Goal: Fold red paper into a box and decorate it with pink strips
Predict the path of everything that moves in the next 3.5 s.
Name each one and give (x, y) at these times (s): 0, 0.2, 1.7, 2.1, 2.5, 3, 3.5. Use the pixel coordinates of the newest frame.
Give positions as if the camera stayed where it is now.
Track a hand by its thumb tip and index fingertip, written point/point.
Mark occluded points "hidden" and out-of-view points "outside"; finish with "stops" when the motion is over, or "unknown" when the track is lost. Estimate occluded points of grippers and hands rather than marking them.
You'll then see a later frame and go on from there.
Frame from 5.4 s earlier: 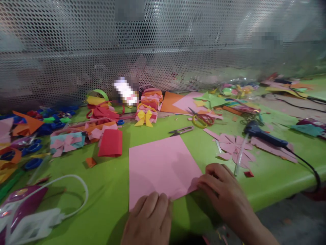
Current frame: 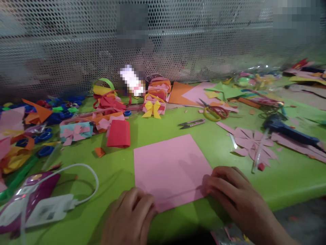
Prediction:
left hand: (153, 206)/(154, 206) (155, 219)/(166, 207) (150, 221)/(152, 210) (145, 212)/(151, 203) (146, 201)/(150, 197) (155, 215)/(164, 200) (151, 215)/(166, 198)
right hand: (211, 185)/(206, 185) (213, 194)/(200, 189) (211, 200)/(198, 194) (206, 193)/(198, 191) (206, 182)/(203, 184) (175, 214)/(170, 201) (221, 196)/(207, 183)

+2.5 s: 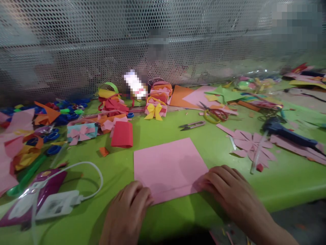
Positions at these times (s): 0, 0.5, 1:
left hand: (147, 198)/(151, 195) (156, 211)/(164, 198) (153, 211)/(166, 196)
right hand: (205, 181)/(203, 183) (175, 211)/(170, 198) (219, 194)/(206, 182)

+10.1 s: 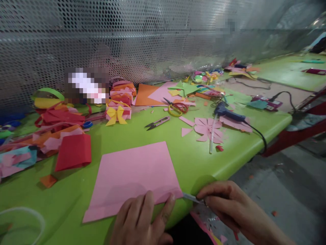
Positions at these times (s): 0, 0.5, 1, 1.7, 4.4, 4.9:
pink paper sheet: (135, 178) (136, 178) (136, 178) (139, 176) (151, 188) (149, 193)
thin metal knife blade: (194, 199) (186, 206) (183, 206) (170, 210) hidden outside
left hand: (169, 234)/(173, 198) (167, 232)/(172, 199) (161, 233)/(159, 203) outside/(134, 212) outside/(123, 232) outside/(122, 235)
right hand: (203, 201)/(196, 202) (193, 208)/(186, 206) (188, 211)/(182, 207) (175, 219)/(170, 213) unknown

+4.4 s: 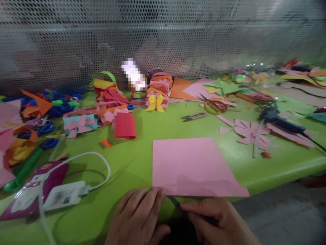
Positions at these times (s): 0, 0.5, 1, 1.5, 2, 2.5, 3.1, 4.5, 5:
pink paper sheet: (191, 167) (193, 169) (190, 167) (189, 168) (187, 168) (180, 165) (181, 162) stops
folded pink paper strip: hidden hidden hidden hidden hidden hidden (190, 191) (167, 159) (167, 147)
thin metal knife blade: hidden (170, 203) (166, 200) (162, 204) (157, 203) (162, 230) (209, 125) stops
dark blue hot glue gun: (278, 120) (278, 120) (278, 120) (278, 120) (278, 120) (278, 120) (278, 120) (267, 115) (275, 130)
left hand: (170, 224)/(164, 193) (161, 220)/(163, 195) (161, 223)/(160, 195) (153, 244)/(152, 191) outside/(151, 192) (142, 215)/(149, 189) (146, 195)/(151, 191) (170, 153)/(180, 134) (167, 151)/(173, 149)

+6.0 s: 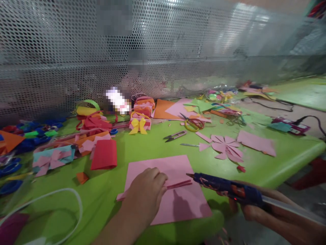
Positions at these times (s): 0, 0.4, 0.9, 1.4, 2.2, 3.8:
folded pink paper strip: (155, 189) (155, 190) (155, 190) (154, 192) (154, 192) (144, 201)
dark blue hot glue gun: (232, 190) (225, 190) (216, 189) (207, 182) (202, 181) hidden
left hand: (161, 186)/(166, 183) (164, 184)/(169, 188) (160, 184)/(169, 179) (165, 187)/(166, 188) (163, 188)/(169, 190) (116, 209)/(132, 206)
right hand: (243, 209)/(228, 186) (238, 208)/(222, 197) (223, 206)/(211, 192) (216, 193)/(209, 191) (212, 191)/(207, 188) unknown

